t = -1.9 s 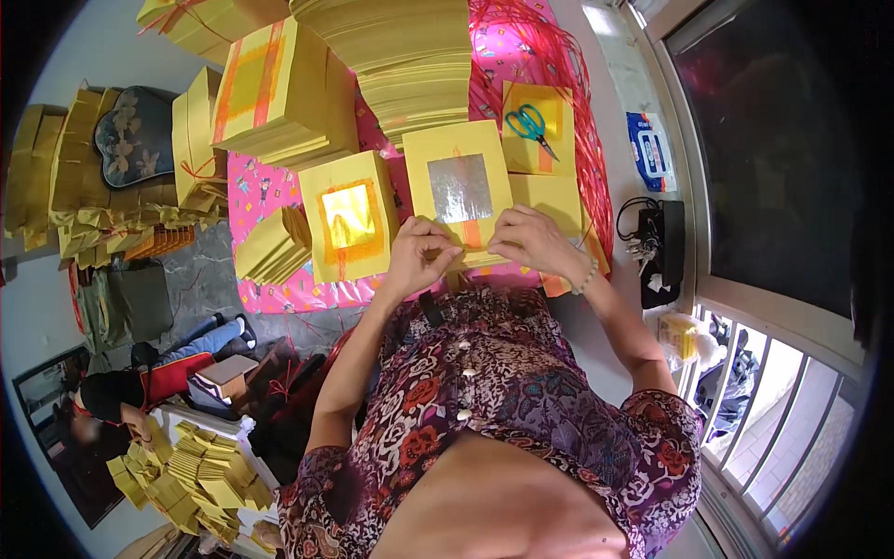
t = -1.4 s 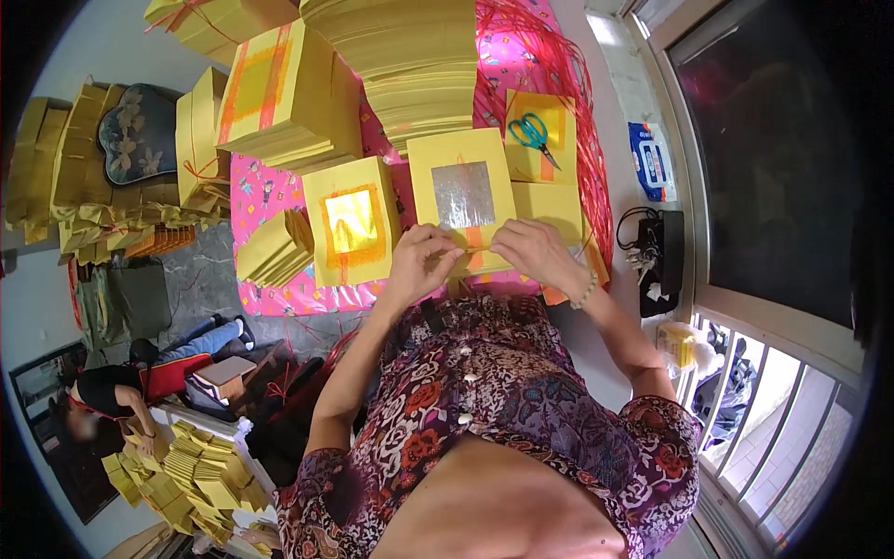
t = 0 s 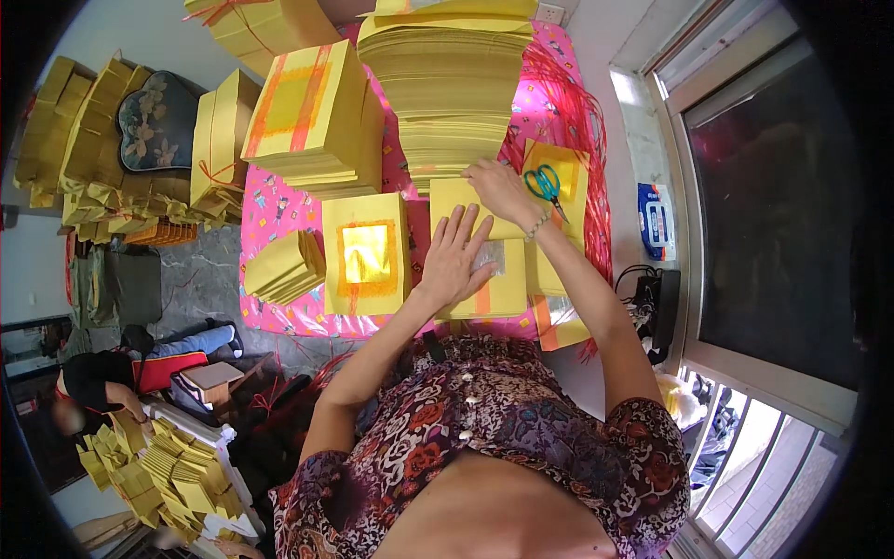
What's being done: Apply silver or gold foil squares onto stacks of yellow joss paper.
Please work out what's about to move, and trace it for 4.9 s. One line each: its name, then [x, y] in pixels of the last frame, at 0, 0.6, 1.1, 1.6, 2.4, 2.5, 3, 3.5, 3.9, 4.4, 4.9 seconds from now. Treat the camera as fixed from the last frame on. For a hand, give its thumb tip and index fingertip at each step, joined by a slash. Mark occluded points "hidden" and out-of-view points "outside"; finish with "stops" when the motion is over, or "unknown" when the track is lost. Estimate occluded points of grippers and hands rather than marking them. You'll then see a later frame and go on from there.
yellow joss paper sheet with silver foil: [476, 208] [477, 209] [480, 210] [478, 208] [479, 207] [480, 205] [504, 199] [558, 255] [542, 260] [544, 261] [561, 262]
right hand: [471, 180]/[469, 176] [472, 180]/[467, 177] [473, 181]/[469, 174] [498, 233]/[505, 231] [493, 243]/[495, 223] [493, 240]/[494, 221] [536, 207]/[537, 196] [580, 268]/[584, 255] [567, 273]/[576, 262] [572, 276]/[573, 260] [520, 294]/[524, 278]

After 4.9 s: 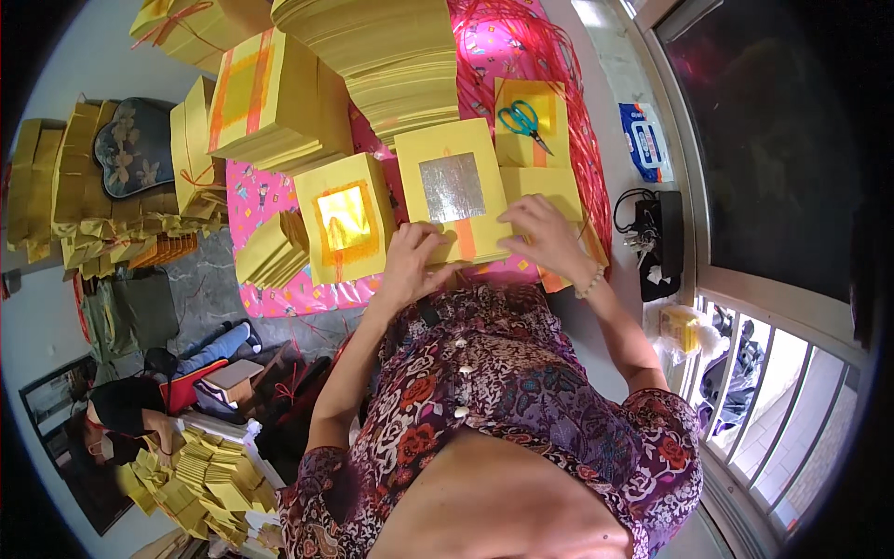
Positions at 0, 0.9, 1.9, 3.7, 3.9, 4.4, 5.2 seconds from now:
yellow joss paper sheet with silver foil: [453, 189] [451, 189] [447, 153] [446, 154] [446, 153] [445, 153] [469, 139]
left hand: [453, 265]/[446, 238] [450, 249]/[446, 246] [473, 211]/[455, 162] [483, 218]/[457, 165] [470, 221]/[445, 168] [467, 220]/[444, 167] [443, 180]/[461, 143]
right hand: [508, 235]/[509, 218] [493, 246]/[495, 240] [459, 117]/[463, 114] [471, 177]/[480, 172] [471, 179]/[479, 173] [467, 187]/[471, 167] [513, 147]/[505, 140]

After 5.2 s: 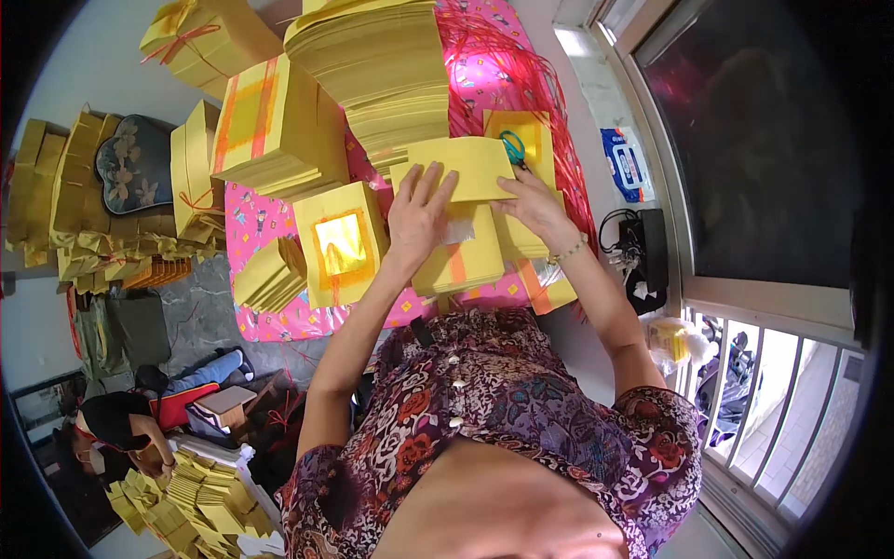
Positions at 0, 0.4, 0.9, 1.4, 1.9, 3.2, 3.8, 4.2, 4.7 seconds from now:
yellow joss paper sheet with silver foil: [460, 169] [538, 201] [531, 225] [527, 222] [528, 214] stops
yellow joss paper sheet with silver foil: [458, 246] [458, 246] [458, 246] [458, 246] [444, 217] [443, 216] [440, 203] [443, 183] [444, 185]
left hand: [435, 209]/[452, 173] [435, 249]/[442, 220] [435, 253]/[446, 231] [433, 256]/[440, 232] [450, 287]/[444, 264] [444, 277]/[443, 271] [453, 276]/[455, 245] [471, 246]/[458, 199] [477, 231]/[455, 184]
right hand: [500, 176]/[493, 170] [566, 215]/[566, 207] [555, 233]/[563, 221] [556, 232]/[564, 213] [488, 273]/[487, 253] [483, 271]/[489, 266] [476, 217]/[484, 214] [459, 154]/[469, 156] [437, 162]/[434, 158]

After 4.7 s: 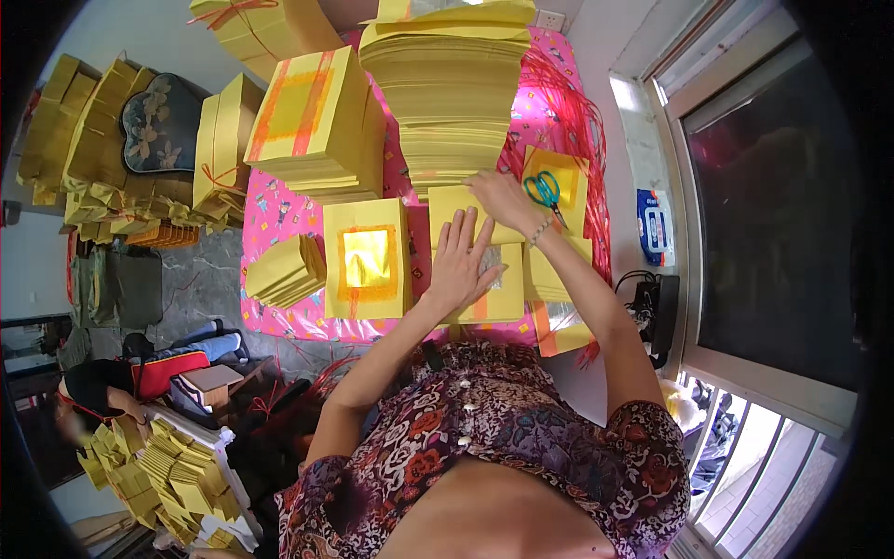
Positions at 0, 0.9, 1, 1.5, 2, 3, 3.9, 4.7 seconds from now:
yellow joss paper sheet with silver foil: [476, 215] [475, 216] [475, 216] [474, 218] [475, 216] [474, 213] [528, 198] [542, 262]
right hand: [473, 190]/[470, 185] [470, 187]/[464, 186] [470, 187]/[464, 186] [467, 189]/[463, 185] [495, 227]/[501, 225] [489, 248]/[491, 229] [557, 216]/[555, 209] [564, 279]/[577, 276]

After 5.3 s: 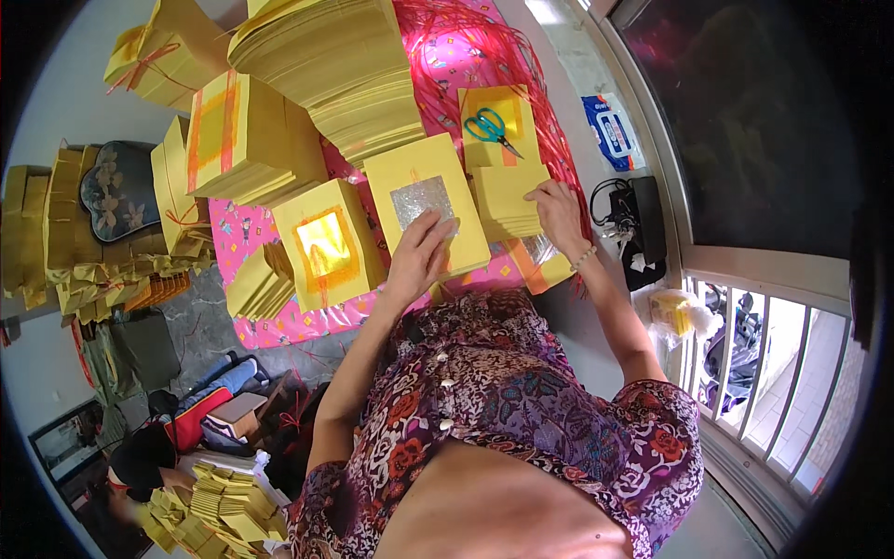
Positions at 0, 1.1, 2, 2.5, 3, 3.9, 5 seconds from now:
yellow joss paper sheet with silver foil: [423, 205] [423, 205] [415, 217] [416, 218] [418, 218] [404, 192] [408, 170]
left hand: [440, 248]/[450, 222] [439, 279]/[433, 254] [438, 278]/[434, 253] [437, 280]/[430, 253] [436, 278]/[428, 253] [437, 250]/[427, 215] unknown
right hand: [538, 204]/[529, 197] [442, 158]/[441, 126] [484, 266]/[469, 242] [484, 266]/[468, 246] [481, 262]/[469, 245] [449, 173]/[446, 161] [410, 149]/[410, 144]

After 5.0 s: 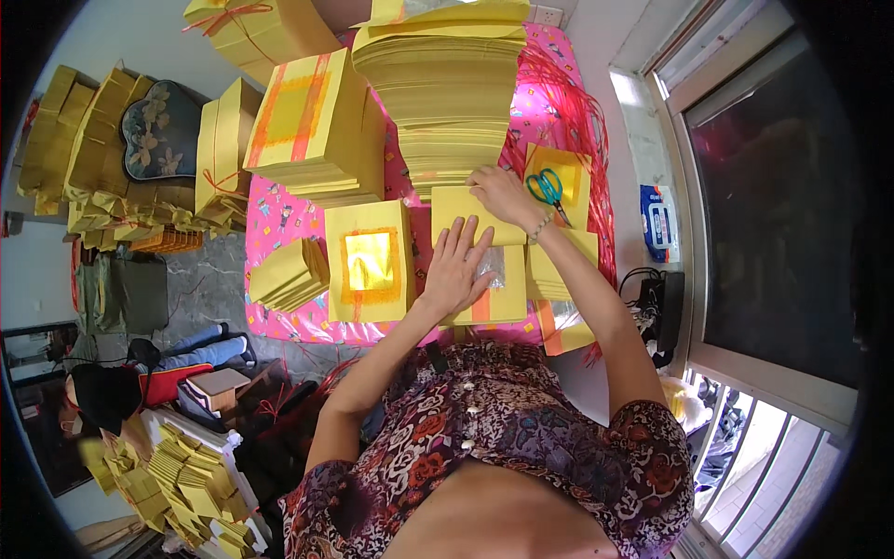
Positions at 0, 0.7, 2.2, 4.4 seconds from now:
yellow joss paper sheet with silver foil: [478, 215] [478, 218] [476, 211] [548, 262]
right hand: [473, 190]/[473, 185] [474, 192]/[475, 184] [491, 250]/[492, 235] [566, 277]/[561, 268]

